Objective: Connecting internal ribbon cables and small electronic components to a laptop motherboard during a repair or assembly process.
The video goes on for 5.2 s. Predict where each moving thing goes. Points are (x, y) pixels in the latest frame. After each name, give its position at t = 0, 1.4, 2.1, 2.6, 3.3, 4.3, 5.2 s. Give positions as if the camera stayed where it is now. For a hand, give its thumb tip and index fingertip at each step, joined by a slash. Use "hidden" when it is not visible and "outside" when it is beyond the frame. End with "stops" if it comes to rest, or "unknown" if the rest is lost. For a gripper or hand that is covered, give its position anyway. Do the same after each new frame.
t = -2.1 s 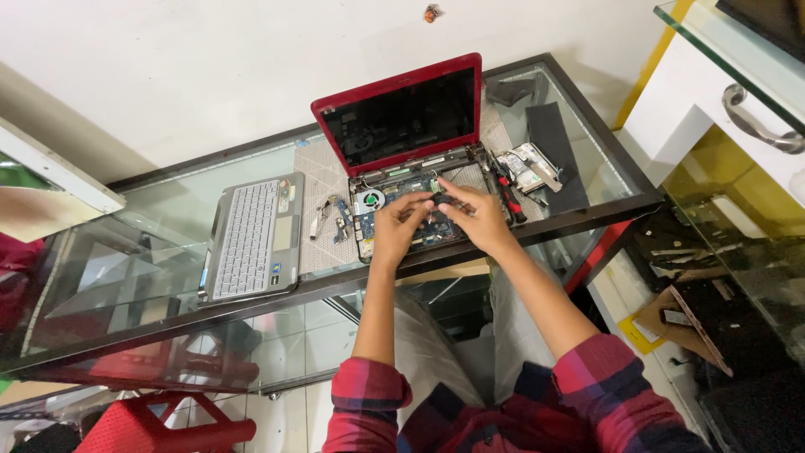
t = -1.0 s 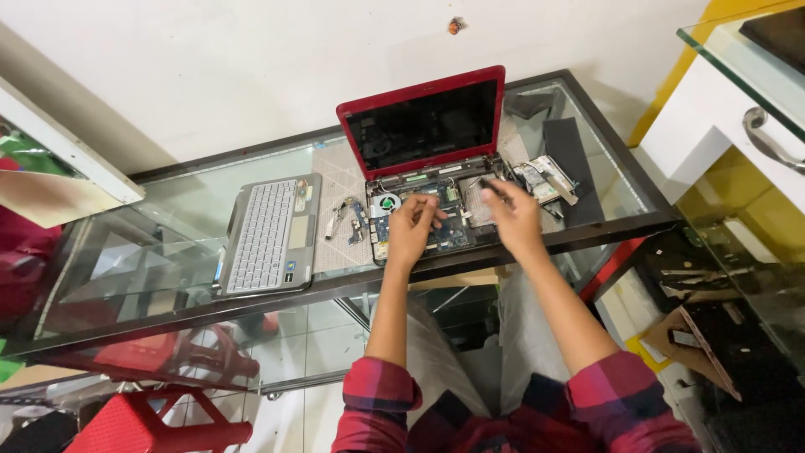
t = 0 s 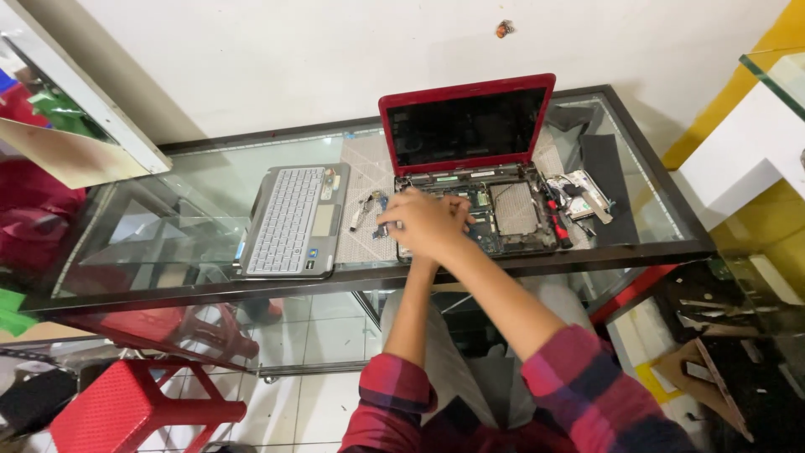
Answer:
small circuit board with short ribbon cable: (381, 230) (479, 210) (483, 213) (482, 214) (474, 205) stops
dark gray cloth piece: (570, 117) (570, 117) (570, 117) (570, 117) (570, 117) (569, 112) (550, 131)
left hand: (469, 205)/(469, 209) (485, 224)/(479, 204) (475, 211)/(473, 204) (472, 208)/(475, 205) (467, 213)/(470, 201) stops
right hand: (395, 228)/(382, 229) (496, 208)/(488, 200) (495, 211)/(486, 202) (497, 210)/(483, 200) (498, 208)/(492, 188) (559, 139)/(564, 140) (549, 154)/(550, 153)

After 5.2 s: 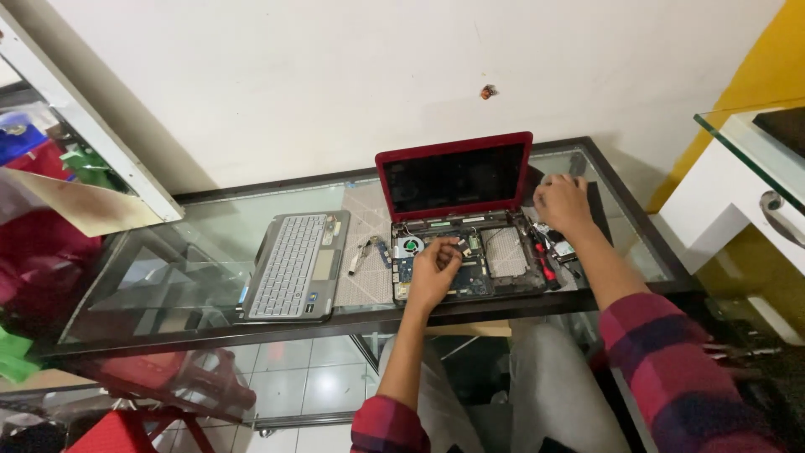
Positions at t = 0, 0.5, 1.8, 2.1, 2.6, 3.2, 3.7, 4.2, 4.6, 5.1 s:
dark gray cloth piece: (535, 181) (532, 197) (485, 247) (483, 250) (484, 245) (482, 246) (494, 240) (476, 252) stops
right hand: (535, 202)/(537, 201) (530, 209)/(529, 197) (478, 248)/(482, 233) (472, 249)/(479, 235) (475, 245)/(479, 239) (473, 243)/(479, 236) (486, 239)/(496, 232) (467, 250)/(473, 240) (472, 247)/(482, 240) (470, 248)/(475, 243)

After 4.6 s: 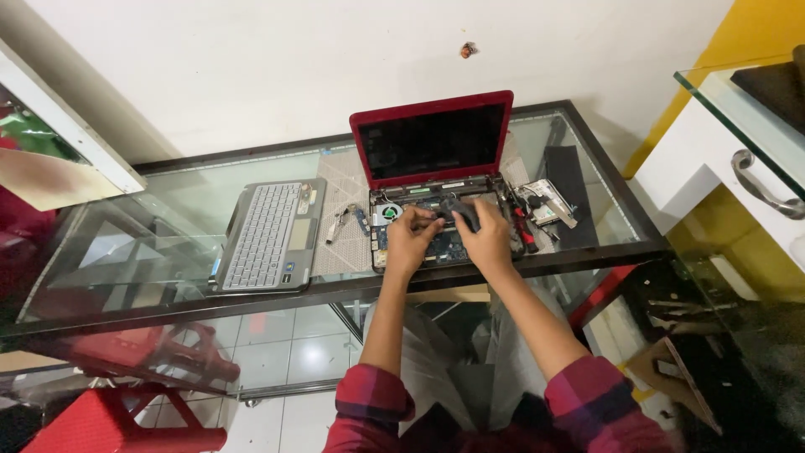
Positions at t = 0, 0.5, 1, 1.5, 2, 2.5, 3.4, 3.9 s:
right hand: (454, 212)/(463, 205) (452, 214)/(457, 208) (465, 208)/(473, 204) (460, 213)/(465, 208) (461, 215)/(469, 207) (467, 211)/(477, 206) (468, 210)/(481, 206) (456, 213)/(464, 212)

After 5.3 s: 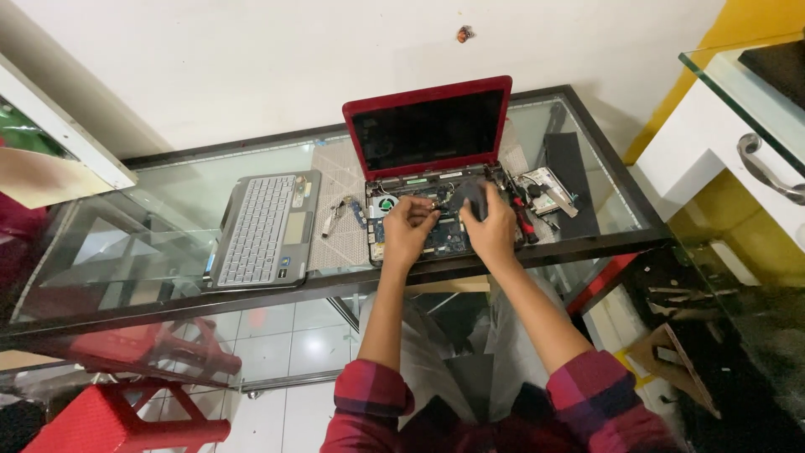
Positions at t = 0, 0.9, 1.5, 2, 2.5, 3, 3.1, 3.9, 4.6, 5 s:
small circuit board with short ribbon cable: (439, 206) (439, 207) (439, 210) (438, 206) (438, 207) (439, 209) (440, 208) (436, 206) (428, 202) (356, 222)
dark gray cloth piece: (472, 198) (458, 209) (464, 207) (456, 210) (459, 210) (468, 202) (465, 205) (470, 201) (467, 204) (474, 203)
left hand: (438, 213)/(430, 203) (437, 213)/(430, 203) (437, 215)/(430, 205) (436, 215)/(428, 200) (438, 213)/(430, 201) (438, 209)/(431, 203) (439, 208)/(431, 204) (432, 202)/(431, 213) (427, 199)/(429, 208) (347, 224)/(348, 232)
right hand: (469, 201)/(476, 189) (454, 212)/(451, 201) (463, 206)/(458, 198) (454, 208)/(446, 200) (448, 206)/(451, 196) (462, 199)/(467, 192) (458, 200)/(463, 194) (461, 198)/(466, 193) (457, 202)/(461, 194) (467, 200)/(469, 194)

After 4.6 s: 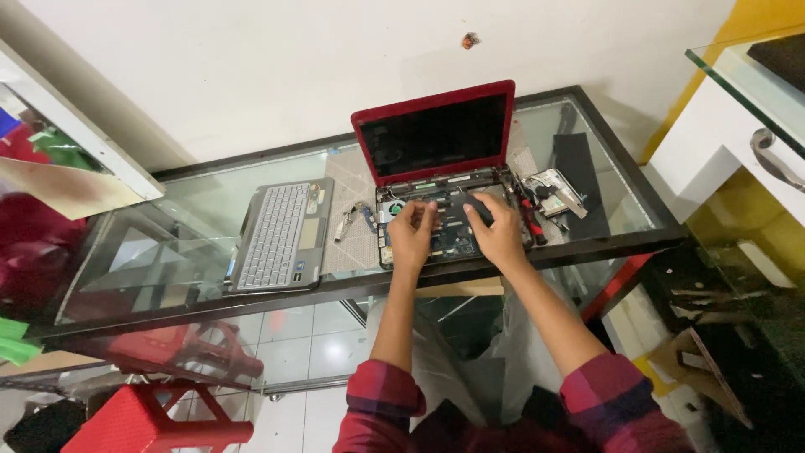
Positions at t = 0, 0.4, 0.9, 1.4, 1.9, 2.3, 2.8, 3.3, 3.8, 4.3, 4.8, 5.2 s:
small circuit board with short ribbon cable: (431, 205) (363, 226) (356, 248) stops
dark gray cloth piece: (473, 206) (480, 205) (479, 207) (481, 206) (484, 202) (479, 208) (487, 202) (465, 213) (462, 216) (465, 220) (474, 207) (459, 222)
blue circuit board with long ribbon cable: (357, 211) (357, 211) (357, 211) (357, 205) (401, 199) (442, 221) (445, 221) (443, 220) (438, 226) (439, 226) (443, 221) (439, 228)
left hand: (433, 203)/(436, 211) (355, 228)/(357, 236) (339, 252)/(330, 257) (337, 213)/(335, 213) (385, 202)/(392, 202) (439, 224)/(438, 220) (442, 227)/(433, 217) (442, 229)/(443, 216) (440, 228)/(442, 216) (438, 229)/(444, 222) stops
right hand: (462, 205)/(466, 197) (472, 202)/(474, 196) (470, 203)/(473, 198) (471, 204)/(474, 200) (474, 200)/(478, 193) (469, 203)/(475, 194) (481, 203)/(490, 194) (459, 215)/(465, 204) (454, 216)/(457, 206) (452, 218)/(457, 207) (467, 206)/(472, 198) (453, 222)/(453, 212)

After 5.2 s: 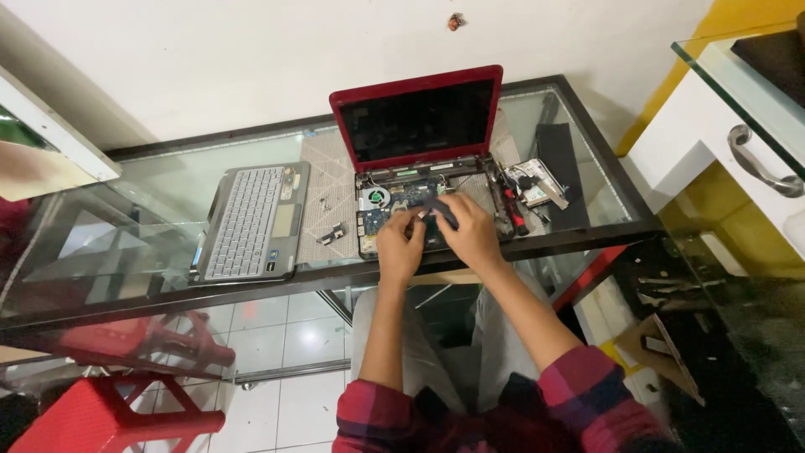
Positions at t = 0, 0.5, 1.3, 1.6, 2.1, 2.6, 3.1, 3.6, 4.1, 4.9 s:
dark gray cloth piece: (441, 210) (442, 215) (468, 194) (433, 220) (459, 201) (464, 203) (471, 193) (452, 206) (434, 210) (436, 217)
blue circuit board with long ribbon cable: (421, 215) (420, 218) (431, 209) (412, 219) (430, 211) (440, 205) (428, 210) (416, 216) stops
left hand: (419, 219)/(425, 211) (416, 218)/(423, 212) (421, 215)/(424, 212) (416, 217)/(421, 211) (421, 210)/(423, 210) (450, 208)/(441, 193) (435, 213)/(431, 198) (423, 221)/(413, 202) (430, 224)/(414, 197) (430, 228)/(412, 193)
right hand: (436, 210)/(436, 199) (431, 216)/(430, 204) (463, 192)/(469, 182) (433, 224)/(427, 211) (456, 199)/(447, 178) (447, 203)/(450, 188) (455, 197)/(466, 192) (440, 210)/(440, 190) (438, 214)/(430, 200) (435, 219)/(432, 209)

